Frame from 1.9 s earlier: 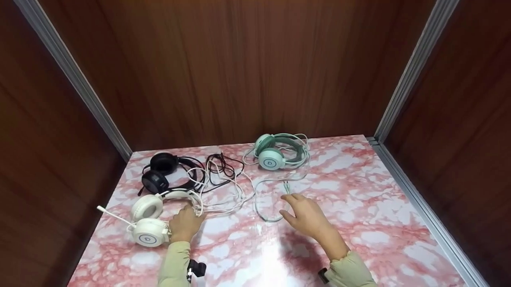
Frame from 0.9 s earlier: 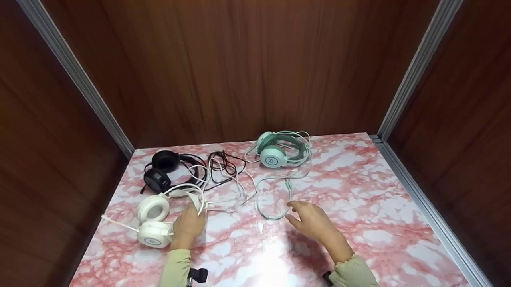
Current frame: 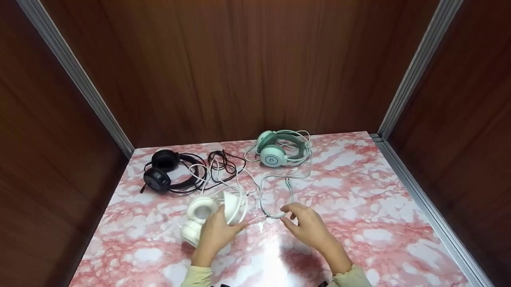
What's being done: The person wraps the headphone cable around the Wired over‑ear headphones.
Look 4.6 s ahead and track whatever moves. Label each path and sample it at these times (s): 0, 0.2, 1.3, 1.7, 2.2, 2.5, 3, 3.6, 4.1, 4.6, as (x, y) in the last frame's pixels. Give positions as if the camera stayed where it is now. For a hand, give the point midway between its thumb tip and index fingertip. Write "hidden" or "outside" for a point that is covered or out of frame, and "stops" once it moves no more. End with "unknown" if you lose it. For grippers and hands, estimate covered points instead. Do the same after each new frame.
white over-ear headphones with cable: (212, 215) (221, 214) (263, 210) (259, 213) (249, 219) (245, 222) (244, 221) (242, 217) (235, 208) (240, 214)
left hand: (243, 213) (252, 213) (245, 211) (233, 218) (224, 219) (223, 227) (218, 218) (211, 215) (203, 214) (205, 213)
right hand: (284, 213) (282, 213) (303, 208) (304, 210) (297, 222) (291, 231) (275, 249) (276, 237) (277, 228) (297, 195)

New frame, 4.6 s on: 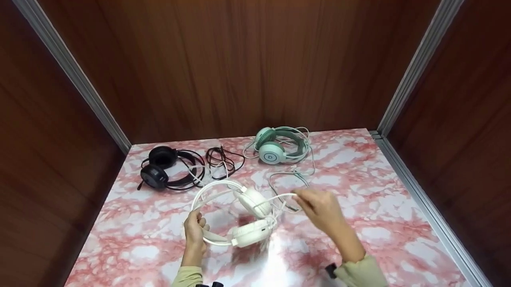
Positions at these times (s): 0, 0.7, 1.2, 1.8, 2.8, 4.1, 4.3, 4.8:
white over-ear headphones with cable: (238, 213) (210, 210) (210, 206) (214, 202) (256, 220) (226, 167) (216, 163) (226, 164)
left hand: (203, 211) (180, 214) (180, 208) (186, 205) (225, 198) (201, 185) (196, 187) (208, 191)
right hand: (296, 194) (337, 162) (323, 155) (355, 124) (286, 153) (281, 205) (270, 220) (272, 206)

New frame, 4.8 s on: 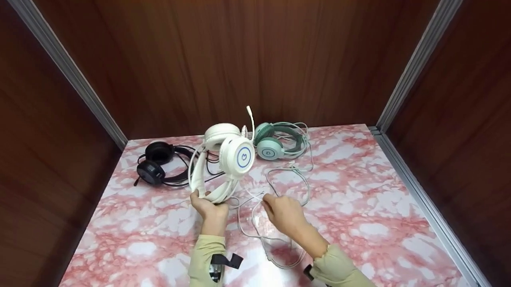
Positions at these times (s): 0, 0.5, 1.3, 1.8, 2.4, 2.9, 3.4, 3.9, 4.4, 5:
white over-ear headphones with cable: (224, 160) (218, 167) (225, 173) (225, 179) (224, 187) (223, 190) (235, 207) (227, 195) (239, 209) (242, 209)
right hand: (270, 202) (269, 200) (256, 211) (276, 211) (300, 192) (306, 176) (298, 150) (304, 154) (297, 141) (302, 159)

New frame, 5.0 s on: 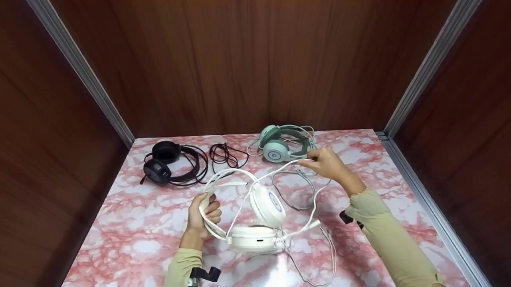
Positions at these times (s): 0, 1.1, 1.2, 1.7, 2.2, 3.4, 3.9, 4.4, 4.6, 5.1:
white over-ear headphones with cable: (248, 211) (243, 199) (241, 191) (236, 169) (220, 164) (219, 180) (235, 204) (245, 198) (242, 174) (221, 158)
left hand: (213, 195) (212, 194) (210, 191) (207, 184) (196, 183) (201, 172) (207, 183) (211, 184) (213, 181) (196, 179)
right hand: (309, 162) (293, 166) (292, 172) (278, 191) (275, 219) (299, 177) (296, 164) (290, 169) (283, 183) (271, 221)

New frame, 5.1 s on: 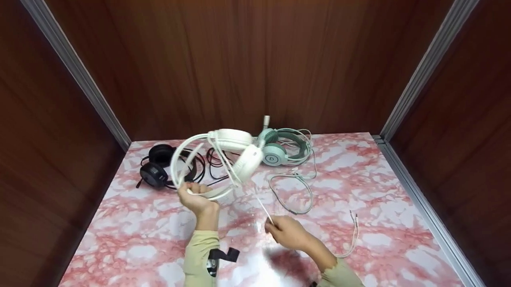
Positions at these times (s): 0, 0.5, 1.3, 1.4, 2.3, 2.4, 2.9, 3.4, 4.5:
white over-ear headphones with cable: (218, 162) (163, 157) (197, 169) (204, 173) (238, 214) (239, 213) (213, 165) (210, 163) (211, 173)
left hand: (193, 183) (147, 189) (175, 175) (182, 175) (204, 194) (205, 193) (190, 187) (189, 188) (193, 182)
right hand: (269, 226) (298, 227) (301, 213) (304, 205) (300, 172) (299, 174) (287, 208) (279, 222) (291, 227)

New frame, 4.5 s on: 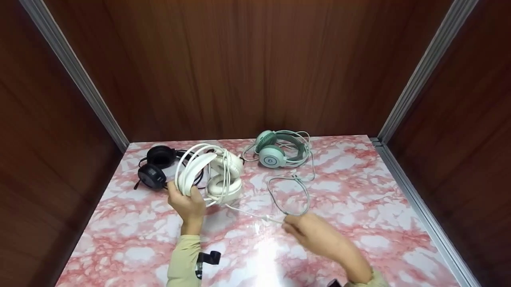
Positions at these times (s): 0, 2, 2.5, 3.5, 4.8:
white over-ear headphones with cable: (210, 175) (255, 192) (258, 189) (281, 189) (353, 159)
left hand: (192, 183) (226, 195) (229, 202) (253, 199) (253, 219)
right hand: (289, 229) (291, 198) (280, 200) (305, 192) (368, 153)

